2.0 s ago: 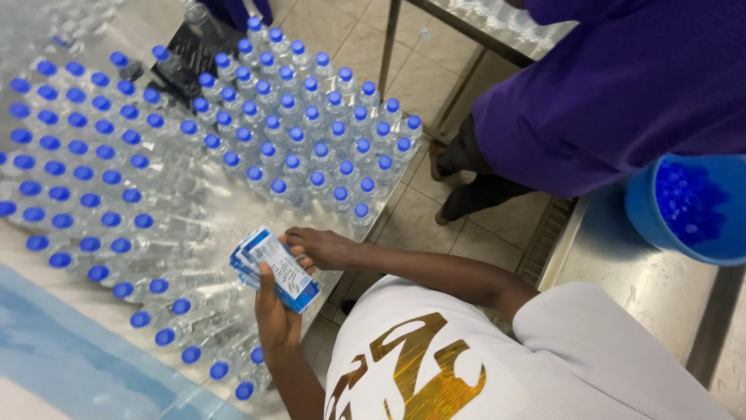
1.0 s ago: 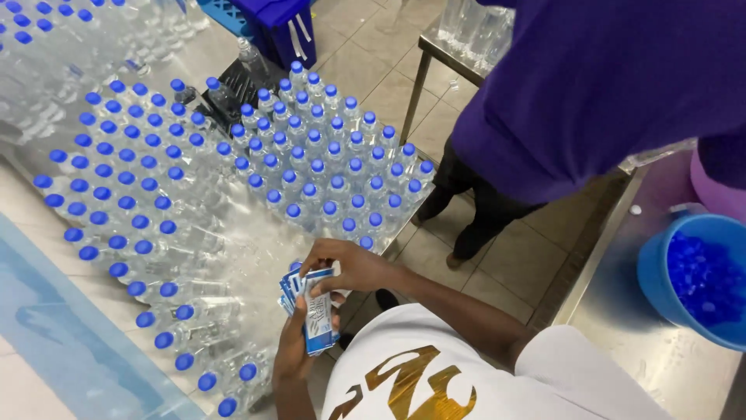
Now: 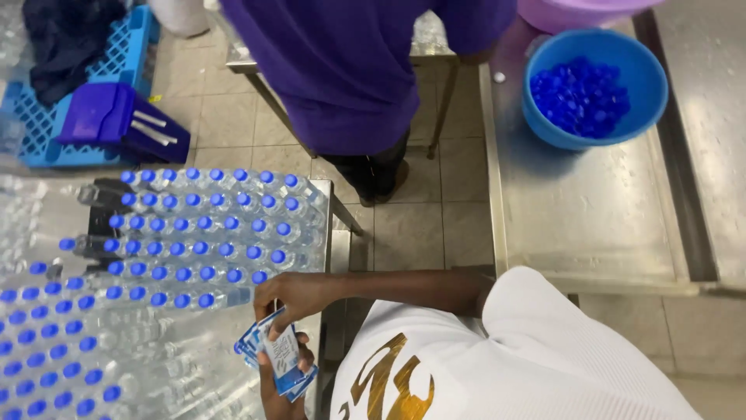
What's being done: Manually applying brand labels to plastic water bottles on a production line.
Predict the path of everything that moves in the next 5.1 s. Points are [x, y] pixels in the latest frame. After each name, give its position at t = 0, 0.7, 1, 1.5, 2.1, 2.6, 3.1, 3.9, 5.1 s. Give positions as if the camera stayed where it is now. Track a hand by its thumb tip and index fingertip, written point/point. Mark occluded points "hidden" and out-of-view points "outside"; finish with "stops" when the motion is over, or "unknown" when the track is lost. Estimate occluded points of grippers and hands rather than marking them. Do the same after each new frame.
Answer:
stack of blue labels: [277, 356] [279, 382] [276, 384] [278, 396] [257, 418] outside outside outside outside
blue and white sleeve label: hidden hidden hidden [265, 363] [254, 327] [235, 348] [247, 344] [252, 340] hidden
clear water bottle with blue cap: [252, 343] [252, 343] [252, 343] [252, 343] [252, 343] [252, 343] [252, 343] [253, 340] [266, 328]
left hand: [258, 352]/[279, 326] [268, 377]/[286, 352] [264, 381]/[280, 353] [260, 397]/[277, 365] outside/[276, 392] outside/[262, 415] outside/[239, 405] outside/[233, 405] outside
right hand: [271, 338]/[265, 327] [272, 351]/[267, 341] [270, 351]/[259, 346] [254, 356]/[247, 353] [241, 310]/[231, 307] [224, 336]/[216, 335] [253, 336]/[234, 339] [270, 351]/[234, 332] [277, 353]/[257, 330]

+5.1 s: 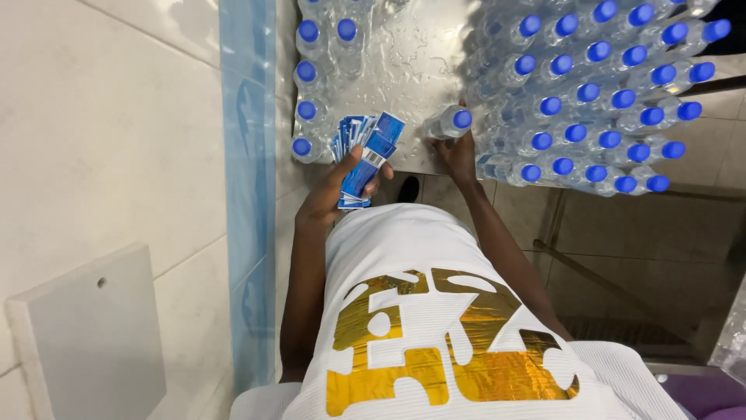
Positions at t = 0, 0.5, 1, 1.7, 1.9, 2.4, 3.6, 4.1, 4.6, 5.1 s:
stack of blue labels: [365, 157] [365, 156] [379, 148] [385, 144] [383, 142] [382, 150] [466, 119] [291, 172] [389, 148] [418, 145]
clear water bottle with blue cap: [450, 123] [444, 124] [436, 121] [437, 121] [445, 121] [454, 124] [506, 111] stops
clear water bottle with blue cap: [331, 143] [331, 143] [331, 143] [331, 143] [331, 143] [331, 143] [331, 143] [332, 148] [425, 121] [444, 119]
left hand: [360, 138]/[387, 160] [360, 132]/[389, 158] [376, 137]/[398, 138] [385, 130]/[403, 131] [382, 127]/[400, 128] [378, 122]/[409, 154] [446, 108]/[485, 113] [271, 171]/[308, 156] [386, 131]/[415, 129] [421, 130]/[437, 130]
right hand: [421, 137]/[448, 111] [427, 132]/[447, 112] [425, 138]/[458, 99] [428, 139]/[450, 108] [431, 141]/[467, 101] [443, 137]/[458, 105] [541, 112]/[561, 81] [332, 174]/[322, 129] [414, 138]/[426, 95] [467, 135]/[467, 103]

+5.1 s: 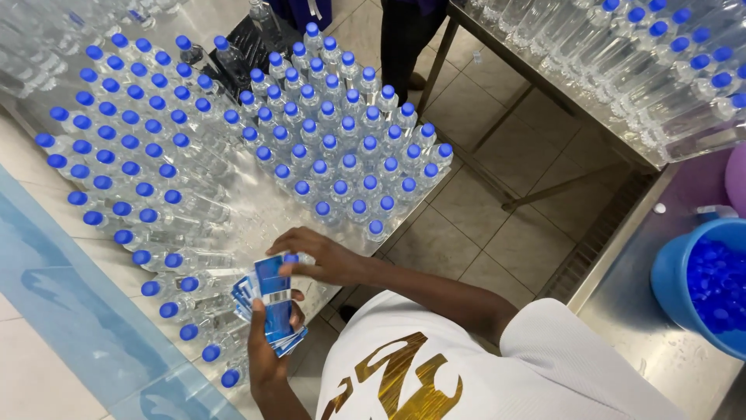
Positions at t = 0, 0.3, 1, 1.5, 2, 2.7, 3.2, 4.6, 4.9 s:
stack of blue labels: [272, 303] [283, 303] [288, 311] [292, 309] [282, 308] [269, 321] [246, 315] [240, 319] [232, 339]
blue and white sleeve label: hidden hidden [298, 265] [284, 302] [287, 256] [321, 293] [276, 290] [332, 246] [316, 252]
left hand: [257, 300]/[279, 279] [273, 295]/[298, 283] [272, 297]/[305, 291] [275, 302]/[308, 285] [262, 306]/[296, 293] [246, 325]/[284, 301] [223, 326]/[266, 299] [222, 331]/[238, 296] [217, 354]/[211, 318]
right hand: [286, 271]/[270, 254] [287, 287]/[273, 258] [297, 280]/[290, 264] [283, 283]/[279, 276] [292, 252]/[285, 246] [348, 284]/[353, 290] [307, 313]/[304, 319] [335, 242]/[339, 222] [323, 247]/[326, 236]

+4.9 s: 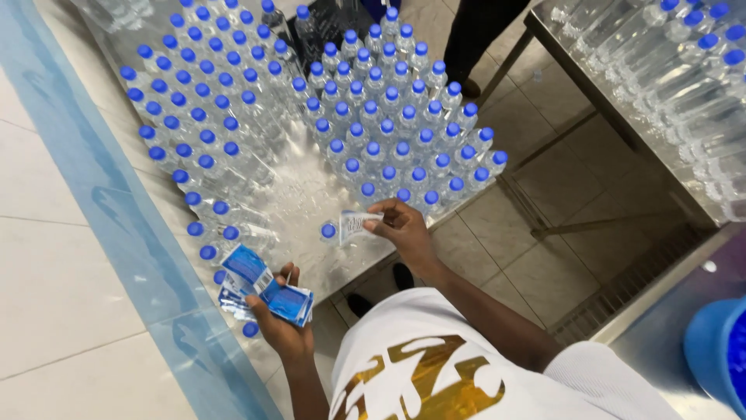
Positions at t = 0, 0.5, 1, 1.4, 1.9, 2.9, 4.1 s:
stack of blue labels: [265, 291] [259, 316] [260, 319] [256, 299] [236, 285] [225, 303] [240, 322]
blue and white sleeve label: [359, 226] [349, 206] [324, 233] [332, 233] [330, 234] hidden hidden
clear water bottle with blue cap: [330, 233] [330, 233] [330, 233] [327, 232] [329, 235] [310, 239] [267, 262]
left hand: [251, 300]/[247, 267] [244, 329]/[259, 302] [248, 330]/[258, 303] [243, 309]/[264, 283] [222, 294]/[229, 258] [218, 319]/[241, 295] [229, 328]/[255, 308]
right hand: [367, 223]/[371, 213] [355, 213]/[359, 203] [330, 240]/[329, 234] [325, 242]/[329, 222] [329, 252]/[328, 209] [332, 252]/[338, 211] [328, 254]/[336, 208]

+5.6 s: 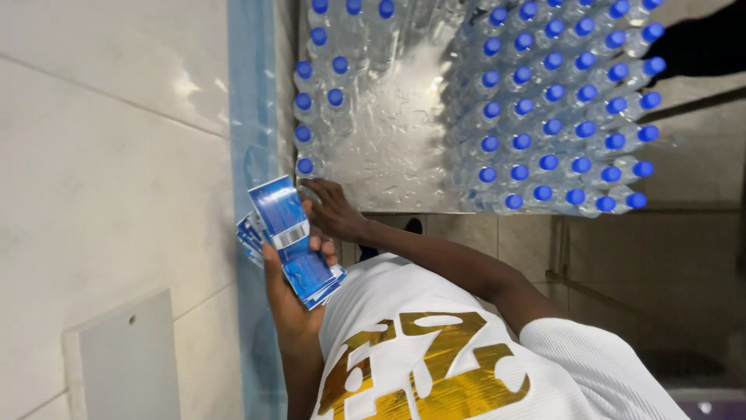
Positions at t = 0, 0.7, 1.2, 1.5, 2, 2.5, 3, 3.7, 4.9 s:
stack of blue labels: [289, 243] [367, 209] [393, 210] [395, 203] [418, 173] [426, 176] [414, 190] [401, 193] [322, 214]
blue and white sleeve label: hidden hidden hidden [466, 172] [451, 176] [460, 200] [458, 190] [547, 195] [421, 156]
clear water bottle with blue cap: [308, 192] [416, 180] stops
left hand: [255, 241]/[309, 234] [350, 199]/[389, 215] [391, 204]/[414, 215] [395, 189]/[419, 199] [434, 169]/[435, 163] [444, 192]/[436, 177] [439, 206]/[436, 175] [423, 203]/[424, 182] [344, 213]/[341, 189]
right hand: [302, 217]/[296, 193] [405, 193]/[419, 166] [430, 187]/[435, 152] [465, 175]/[475, 173] [469, 192]/[463, 199] [485, 191]/[494, 159] [476, 181]/[487, 158] [576, 209]/[587, 196] [432, 165]/[433, 154]

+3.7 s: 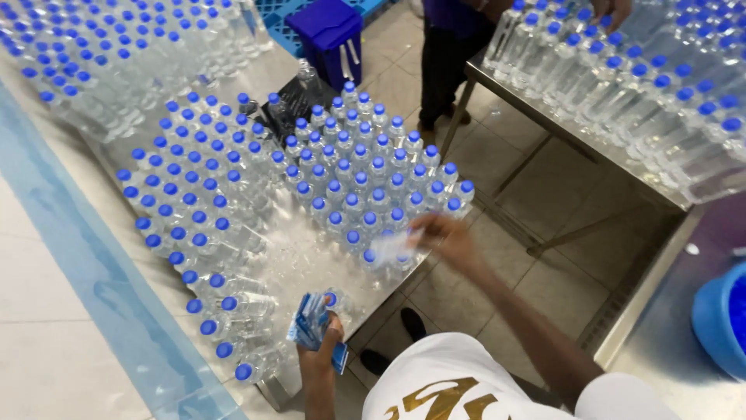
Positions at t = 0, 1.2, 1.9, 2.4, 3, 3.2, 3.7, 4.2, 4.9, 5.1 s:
stack of blue labels: [317, 328] [271, 401] [262, 386] [242, 396] [241, 396] [242, 399] [249, 402] [256, 396] [256, 401] [251, 395]
blue and white sleeve label: [394, 247] [314, 289] [324, 303] [330, 300] hidden hidden hidden hidden hidden hidden
clear water bottle with blue cap: [332, 300] [332, 300] [332, 301] [336, 296] [342, 297] [344, 297] [345, 296] [350, 293] [341, 303] [337, 299]
left hand: [337, 321]/[329, 305] [285, 384]/[273, 367] [275, 372]/[268, 353] [252, 380]/[246, 361] [251, 381]/[244, 362] [251, 382]/[245, 364] [258, 385]/[252, 367] [267, 382]/[261, 364] [265, 383]/[263, 371] [262, 380]/[265, 372]
right hand: [418, 239]/[414, 227] [326, 288]/[319, 281] [334, 307]/[327, 303] [330, 315]/[328, 273] [331, 320]/[335, 273] [330, 320]/[335, 273] [331, 323]/[340, 275] [335, 320]/[340, 289] [328, 326]/[333, 277] [333, 317]/[314, 289]

